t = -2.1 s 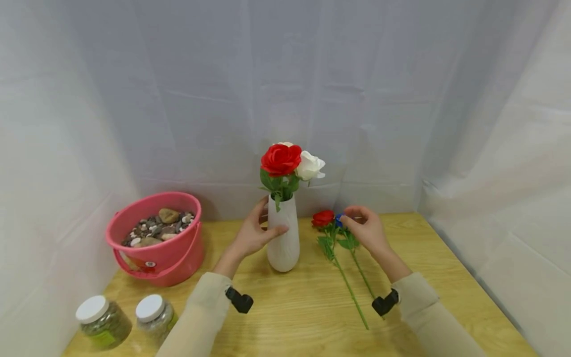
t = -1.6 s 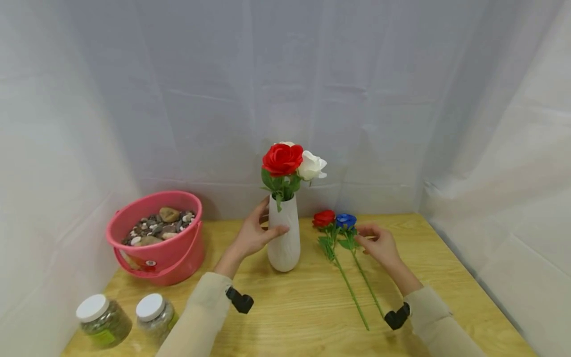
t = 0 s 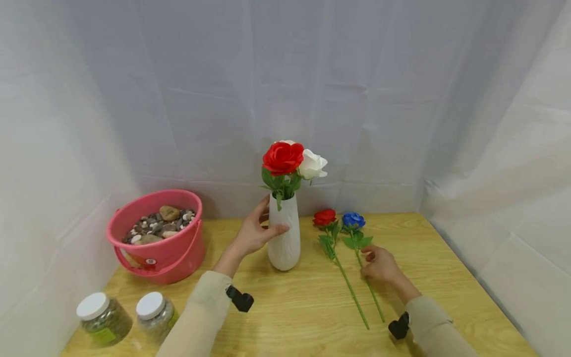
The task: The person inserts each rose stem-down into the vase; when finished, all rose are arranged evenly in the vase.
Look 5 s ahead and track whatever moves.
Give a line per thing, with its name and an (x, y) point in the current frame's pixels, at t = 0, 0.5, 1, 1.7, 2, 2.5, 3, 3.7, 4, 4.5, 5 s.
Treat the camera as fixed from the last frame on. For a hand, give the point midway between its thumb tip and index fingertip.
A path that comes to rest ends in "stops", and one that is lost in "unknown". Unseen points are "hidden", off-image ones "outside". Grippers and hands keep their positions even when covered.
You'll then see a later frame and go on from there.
blue artificial rose: (353, 222) (354, 222) (364, 225) (367, 195) (376, 184) (383, 164) (409, 164) (429, 157) (425, 153) (408, 146) (381, 148)
right hand: (352, 259) (353, 256) (356, 257) (354, 232) (351, 220) (347, 203) (351, 187) (356, 165) (351, 164) (333, 166) (312, 174)

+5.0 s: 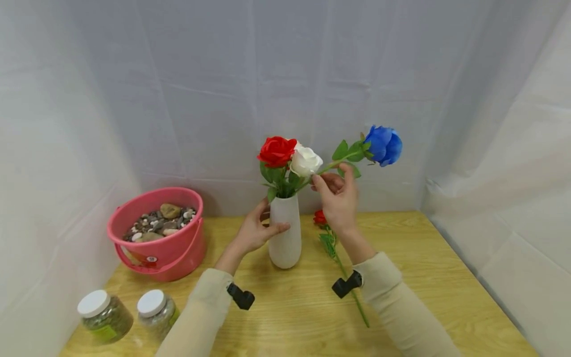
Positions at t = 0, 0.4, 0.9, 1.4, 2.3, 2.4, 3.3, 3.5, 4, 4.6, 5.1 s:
blue artificial rose: (382, 146) (350, 152) (324, 168) (322, 167) (312, 176) stops
right hand: (313, 172) (296, 181) (287, 192) (290, 186) (290, 192) (296, 192) (338, 225) (339, 235) (335, 255) stops

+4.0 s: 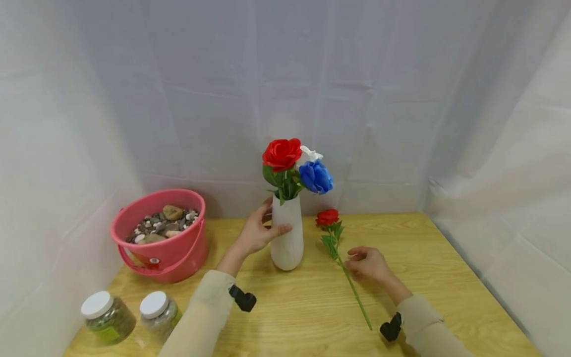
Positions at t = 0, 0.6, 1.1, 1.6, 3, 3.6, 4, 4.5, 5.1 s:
red artificial rose: (328, 218) (332, 219) (329, 218) (344, 187) (444, 152) (440, 130) (428, 132) (400, 139) (352, 135)
right hand: (337, 257) (336, 264) (338, 261) (338, 241) (354, 179) (338, 172) (322, 177) (306, 181) (294, 195)

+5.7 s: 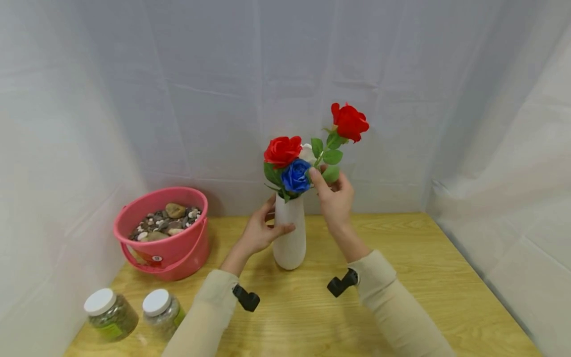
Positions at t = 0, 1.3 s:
red artificial rose: (349, 123) (335, 130)

